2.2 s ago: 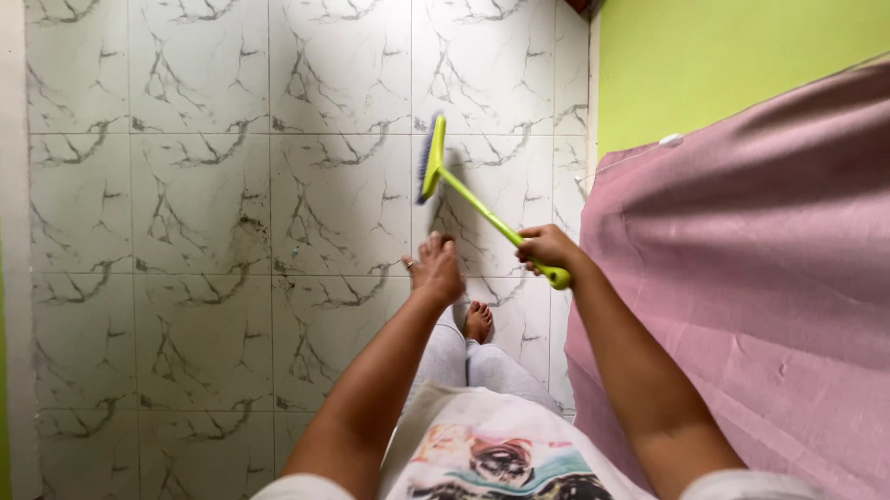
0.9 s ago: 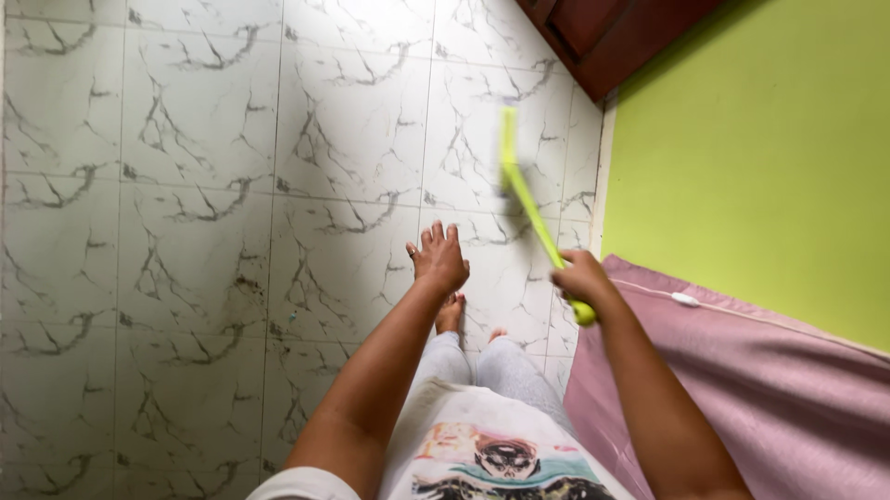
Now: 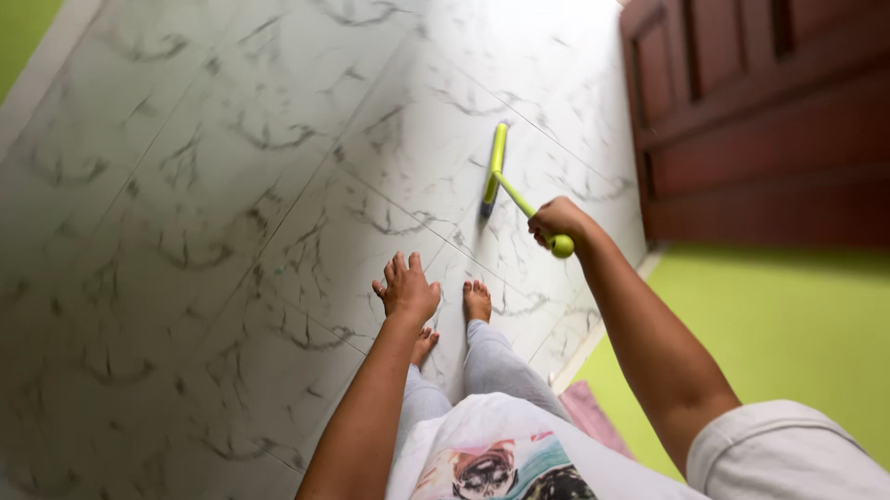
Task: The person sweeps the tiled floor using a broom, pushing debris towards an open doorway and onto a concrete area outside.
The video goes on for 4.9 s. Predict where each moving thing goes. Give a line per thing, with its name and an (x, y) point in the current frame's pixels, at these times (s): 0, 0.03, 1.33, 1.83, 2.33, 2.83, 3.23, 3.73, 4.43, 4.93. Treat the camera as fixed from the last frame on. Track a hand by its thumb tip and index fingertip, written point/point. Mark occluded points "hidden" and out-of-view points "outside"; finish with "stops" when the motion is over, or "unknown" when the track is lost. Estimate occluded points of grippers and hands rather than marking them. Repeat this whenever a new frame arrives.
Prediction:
lime green broom: (512, 193) (506, 190) (399, 267) (411, 215) (199, 390) (250, 342) (309, 203) (237, 189) (138, 293) (258, 113)
left hand: (435, 287)/(413, 256) (434, 287)/(410, 258) (395, 363)/(362, 359) (356, 375)/(326, 360) (283, 445)/(252, 438) (255, 405)/(226, 403) (250, 326)/(223, 318) (182, 333)/(153, 320) (122, 334)/(95, 328) (147, 215)/(121, 202)
right hand: (530, 229)/(532, 234) (524, 226)/(527, 232) (462, 261)/(453, 250) (448, 254)/(449, 240) (289, 394)/(280, 379) (291, 325)/(300, 328) (359, 208)/(368, 210) (302, 230)/(305, 229) (188, 285)/(195, 287) (294, 129)/(303, 135)

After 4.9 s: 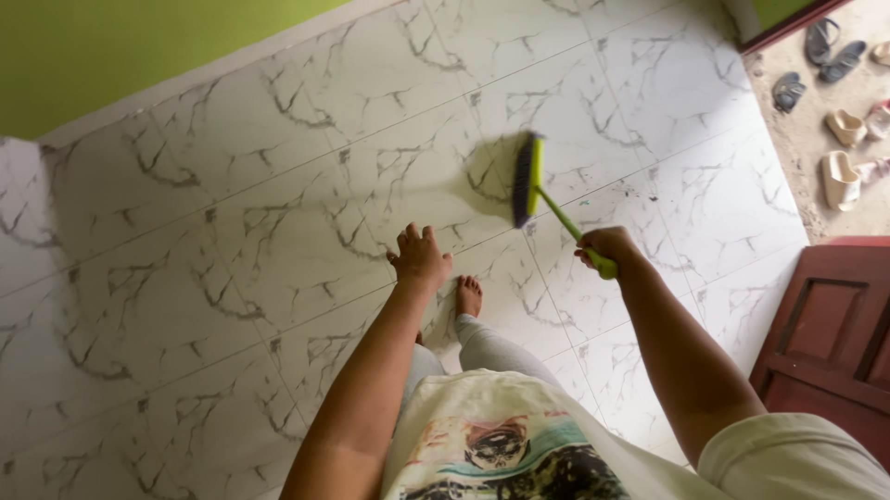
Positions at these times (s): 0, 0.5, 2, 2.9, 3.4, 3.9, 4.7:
lime green broom: (553, 208) (492, 179) (404, 145) (409, 53) (563, 90) outside outside
left hand: (448, 258)/(426, 230) (415, 246)/(395, 221) (283, 233)/(263, 213) (326, 127)/(304, 107) (420, 52)/(410, 28) outside outside
right hand: (580, 242)/(580, 248) (507, 238)/(512, 228) (420, 186)/(427, 185) (447, 87)/(443, 98) (570, 118)/(565, 127) outside (577, 12)/(576, 20)

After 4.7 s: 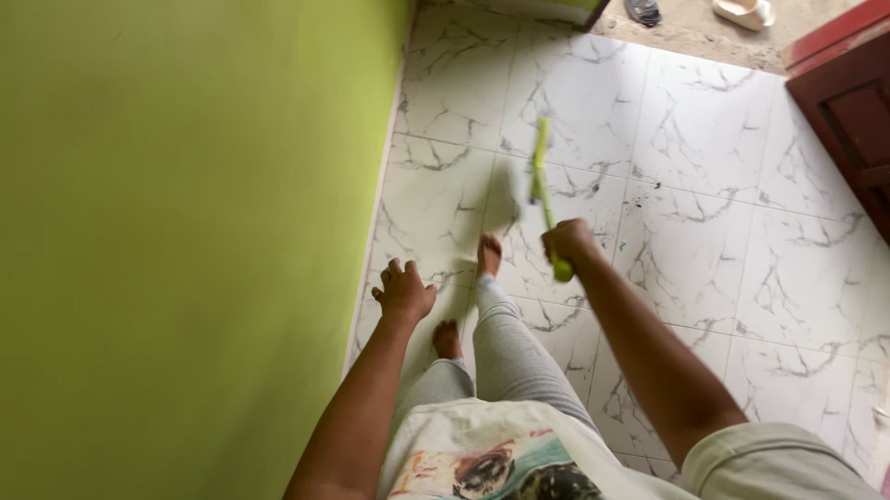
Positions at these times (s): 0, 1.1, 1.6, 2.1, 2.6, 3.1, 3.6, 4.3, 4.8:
lime green broom: (544, 199) (608, 95) (470, 30) (619, 33) (677, 111) (570, 317) (633, 165) (612, 197) (669, 72)
left hand: (433, 290)/(410, 266) (495, 136)/(473, 107) (481, 66)/(466, 43) (528, 11)/outside (576, 67)/(584, 52) (586, 137)/(605, 131) (614, 84)/(633, 78) (644, 80)/(656, 81) (645, 37)/(660, 31)
right hand: (545, 240)/(548, 242) (618, 135)/(614, 140) (498, 74)/(495, 78) (620, 69)/(620, 75) (606, 156)/(620, 164) (524, 306)/(522, 311) (590, 164)/(586, 166) (565, 188)/(560, 189) (622, 81)/(620, 83)

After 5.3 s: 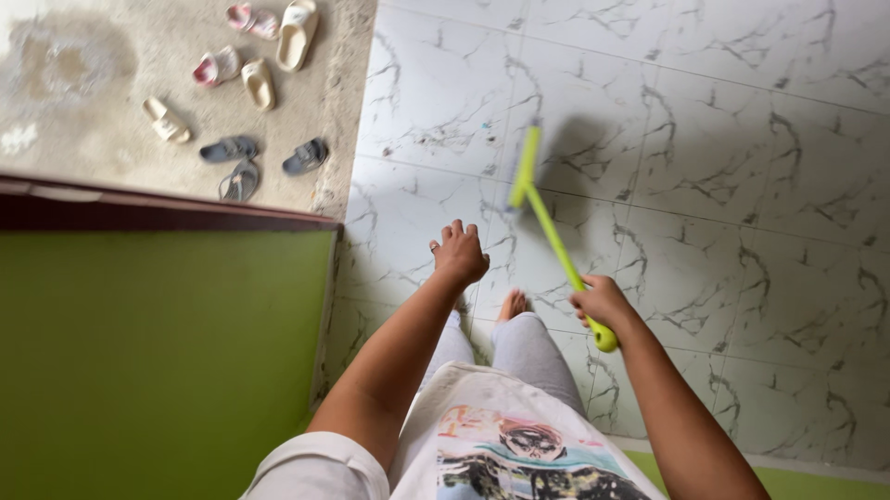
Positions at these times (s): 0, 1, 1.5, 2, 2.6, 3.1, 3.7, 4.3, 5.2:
lime green broom: (545, 222) (516, 143) (678, 130) (678, 107) (568, 55) (703, 50) outside outside (523, 108)
right hand: (572, 301)/(571, 281) (531, 197)/(536, 192) (683, 203)/(682, 194) (657, 152)/(660, 151) (605, 118)/(599, 116) (686, 82)/(687, 86) (534, 54)/(532, 53) outside (595, 46)/(567, 56)

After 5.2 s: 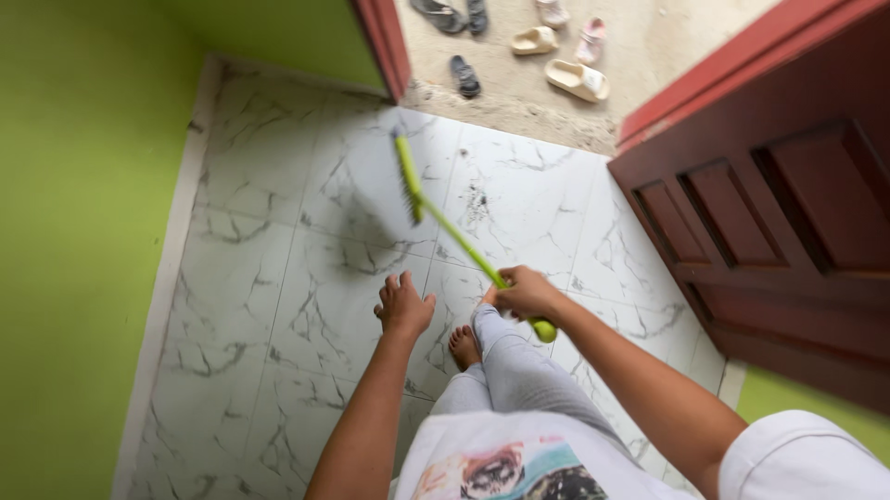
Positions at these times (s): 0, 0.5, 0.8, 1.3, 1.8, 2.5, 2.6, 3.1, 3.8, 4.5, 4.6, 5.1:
lime green broom: (448, 228) (404, 251) (476, 185) (488, 289) (555, 154) (570, 257) (598, 239) (613, 160) (531, 95) (488, 69) (483, 94) (514, 8)
left hand: (432, 299)/(406, 275) (423, 340)/(390, 326) (476, 333)/(442, 320) (529, 301)/(494, 287) (532, 298)/(496, 288) (559, 284)/(528, 272) (564, 283)/(532, 269) (566, 269)/(534, 253) (506, 161)/(474, 148) (495, 112)/(466, 110) (493, 106)/(464, 107) (505, 75)/(472, 82)
right hand: (496, 294)/(497, 276) (439, 266)/(441, 273) (511, 204)/(509, 210) (549, 288)/(539, 287) (586, 184)/(587, 186) (639, 266)/(623, 261) (673, 253)/(654, 244) (643, 227)/(639, 207) (579, 127)/(575, 128) (572, 61)/(552, 67) (559, 76)/(540, 84) (566, 23)/(564, 27)

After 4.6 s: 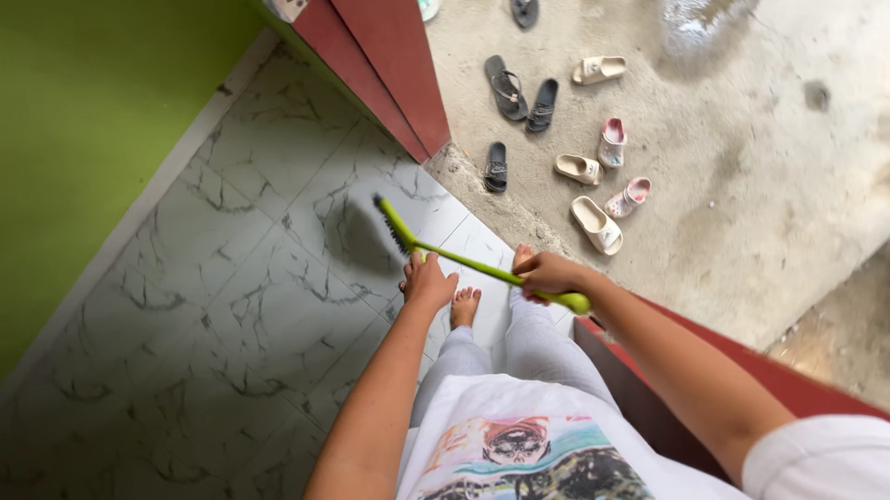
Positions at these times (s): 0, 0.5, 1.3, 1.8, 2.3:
lime green broom: (455, 258) (545, 170) (565, 149) (572, 100) (698, 167)
dark slide sandal: (496, 167) (496, 167) (537, 147) (558, 95) (589, 19)
dark slide sandal: (542, 106) (542, 106) (542, 106) (570, 98) (611, 76)
left hand: (456, 276)/(435, 255) (480, 256)/(454, 238) (509, 240)/(480, 224) (528, 231)/(501, 211) (587, 220)/(572, 195)
right hand: (524, 288)/(511, 274) (580, 214)/(578, 212) (613, 193)/(605, 190) (605, 185)/(606, 170) (686, 255)/(687, 253)

